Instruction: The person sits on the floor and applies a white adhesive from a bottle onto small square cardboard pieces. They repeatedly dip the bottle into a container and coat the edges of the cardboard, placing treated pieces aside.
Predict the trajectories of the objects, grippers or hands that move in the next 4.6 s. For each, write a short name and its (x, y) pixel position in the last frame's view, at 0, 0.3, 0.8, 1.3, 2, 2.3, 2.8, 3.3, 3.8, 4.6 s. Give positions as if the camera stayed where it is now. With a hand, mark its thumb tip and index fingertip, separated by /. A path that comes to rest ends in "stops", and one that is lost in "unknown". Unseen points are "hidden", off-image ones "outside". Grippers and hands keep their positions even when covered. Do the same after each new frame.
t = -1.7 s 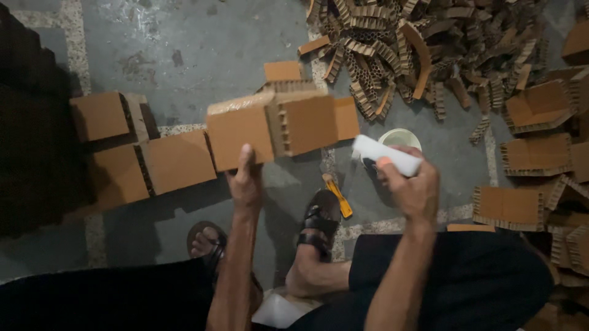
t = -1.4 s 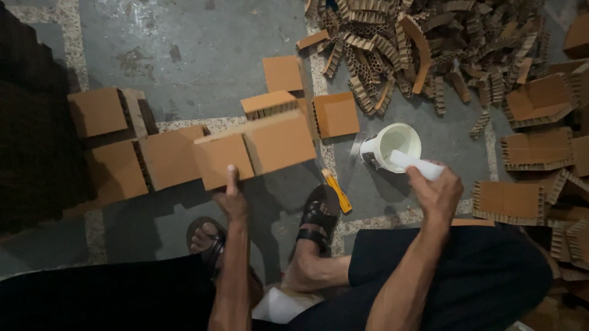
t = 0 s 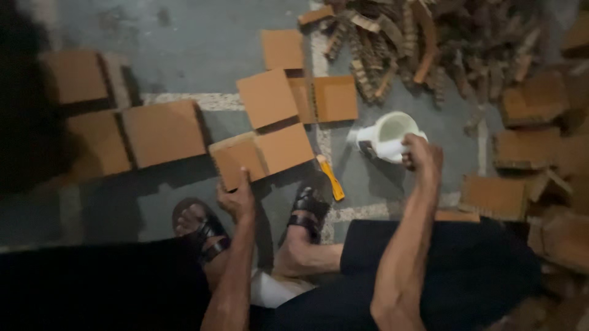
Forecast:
white foam glue applicator: (394, 148) (331, 144) (260, 168) (251, 164) (246, 151) (259, 172) (309, 147) (277, 153) (246, 138) (232, 102)
three-panel honeycomb cardboard piece: (265, 136) (258, 138) (247, 138) (243, 136) (245, 134) (244, 137) (255, 152) (253, 161) (245, 154) (242, 155)
left hand: (242, 167)/(230, 168) (242, 170)/(234, 180) (231, 165)/(219, 175) (231, 165)/(221, 174) (231, 165)/(221, 172) (230, 166)/(220, 172) (241, 182)/(223, 184) (239, 188)/(218, 184) (238, 182)/(216, 179) (234, 181)/(216, 178)
right hand: (407, 140)/(406, 147) (330, 143)/(334, 144) (256, 173)/(264, 160) (244, 167)/(251, 159) (243, 152)/(246, 152) (251, 175)/(258, 172) (301, 150)/(308, 148) (270, 155)/(277, 143) (239, 142)/(247, 136) (228, 107)/(230, 104)

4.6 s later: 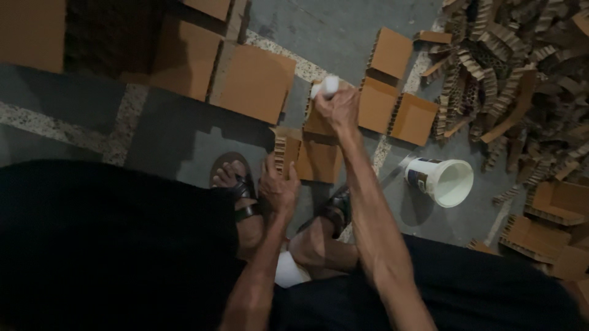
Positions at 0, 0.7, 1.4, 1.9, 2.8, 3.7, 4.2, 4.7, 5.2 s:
white foam glue applicator: (326, 87) (429, 152) (471, 190) (467, 194) (335, 131) (323, 126) (368, 145) (329, 128) (355, 131)
right hand: (320, 91)/(322, 88) (424, 149)/(420, 149) (465, 186)/(470, 196) (469, 190)/(463, 192) (341, 140)/(337, 126) (328, 138)/(326, 122) (369, 148)/(371, 140) (334, 135)/(334, 126) (351, 137)/(359, 124)

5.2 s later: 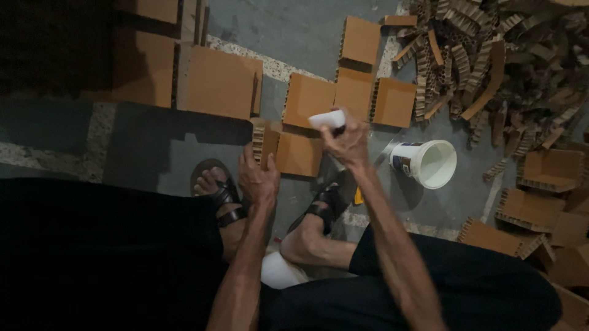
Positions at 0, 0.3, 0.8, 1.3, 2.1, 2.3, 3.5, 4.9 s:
white foam glue applicator: (328, 120) (298, 112) (307, 65) (382, 122) (442, 167) (433, 161) (460, 172) (400, 157)
three-panel honeycomb cardboard piece: (294, 136) (289, 135) (293, 135) (306, 139) (331, 14) (316, 18) stops
three-panel honeycomb cardboard piece: (168, 52) (168, 52) (168, 52) (168, 52) (168, 52) (168, 52) (291, 153) (301, 150)
left hand: (271, 155)/(253, 142) (270, 154)/(251, 140) (270, 154)/(253, 141) (285, 155)/(267, 148) (293, 38)/(281, 43) (244, 92)/(234, 85) (322, 191)/(265, 162) (284, 135)/(276, 117)
right hand: (324, 126)/(330, 112) (290, 115)/(298, 110) (301, 68)/(308, 62) (380, 123)/(378, 120) (442, 165)/(442, 160) (432, 160)/(432, 158) (459, 174)/(479, 177) (424, 156)/(407, 154)

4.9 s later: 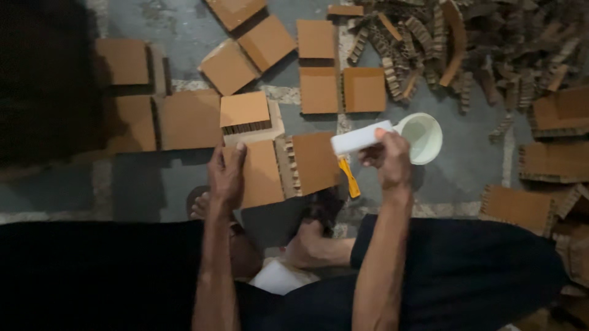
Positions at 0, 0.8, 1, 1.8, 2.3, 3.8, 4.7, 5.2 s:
white foam glue applicator: (362, 138) (306, 163) (312, 161) (299, 133) (310, 148) (435, 132) (422, 142) (337, 134)
three-panel honeycomb cardboard piece: (267, 154) (250, 136) (254, 137) (266, 139) (259, 132) (274, 147) (277, 144) (294, 158)
left hand: (242, 144)/(237, 131) (226, 138)/(224, 125) (230, 137)/(237, 147) (243, 139)/(248, 147) (239, 138)/(248, 138) (247, 148)/(246, 138) (240, 130)/(250, 134) (262, 142)/(264, 127)
right hand: (382, 131)/(369, 134) (306, 168)/(318, 150) (311, 159)/(321, 143) (293, 131)/(303, 120) (304, 147)/(315, 133) (437, 133)/(449, 131) (442, 138)/(437, 141) (335, 139)/(350, 123)

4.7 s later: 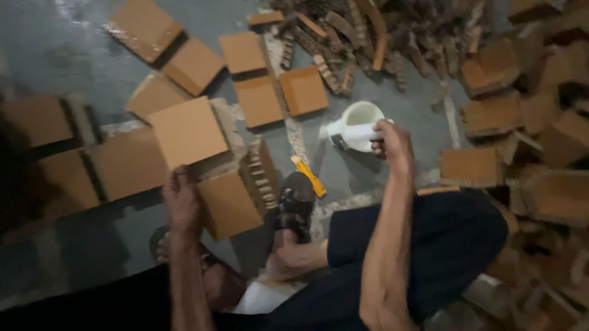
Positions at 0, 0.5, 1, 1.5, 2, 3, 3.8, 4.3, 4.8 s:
white foam glue applicator: (363, 132) (269, 150) (273, 160) (273, 126) (287, 149) (308, 123) (296, 128) (301, 144) (295, 198)
three-panel honeycomb cardboard piece: (219, 173) (237, 182) (237, 184) (245, 189) (241, 187) (256, 191) (251, 190) (248, 195) (240, 189)
left hand: (181, 167)/(194, 167) (201, 175)/(202, 159) (208, 177)/(194, 155) (218, 181)/(209, 160) (214, 181)/(215, 165) (229, 182)/(228, 162) (224, 180)/(225, 162) (220, 181)/(225, 164) (206, 180)/(213, 160)
right hand: (378, 125)/(376, 128) (267, 155)/(278, 137) (262, 166)/(271, 159) (267, 129)/(280, 126) (279, 156)/(289, 154) (294, 132)/(303, 122) (289, 134)/(299, 134) (291, 153)/(300, 144) (292, 202)/(307, 195)

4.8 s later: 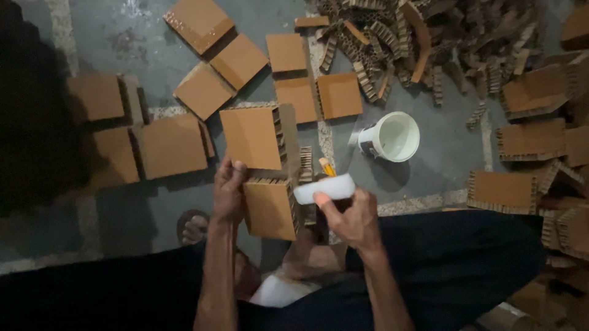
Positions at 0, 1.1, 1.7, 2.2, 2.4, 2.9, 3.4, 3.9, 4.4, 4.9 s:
white foam glue applicator: (324, 189) (401, 132) (311, 137) (305, 113) (303, 149) (292, 97) (316, 132) (353, 159) (359, 155) (417, 132)
three-panel honeycomb cardboard piece: (271, 175) (253, 133) (261, 134) (261, 141) (252, 136) (248, 136) (247, 139) (253, 140) (262, 160) (259, 161)
left hand: (241, 161)/(248, 144) (234, 162)/(240, 143) (249, 162)/(259, 147) (255, 166)/(256, 150) (244, 161)/(251, 148) (242, 166)/(245, 146) (239, 163)/(247, 146) (251, 167)/(257, 152) (246, 191)/(244, 190) (238, 197)/(214, 206)
right hand: (321, 193)/(336, 188) (410, 128)/(408, 135) (307, 142)/(315, 130) (300, 122)/(313, 116) (302, 155)/(314, 150) (287, 106)/(299, 104) (308, 140)/(317, 136) (352, 161)/(352, 154) (356, 157)/(358, 151) (410, 131)/(421, 129)

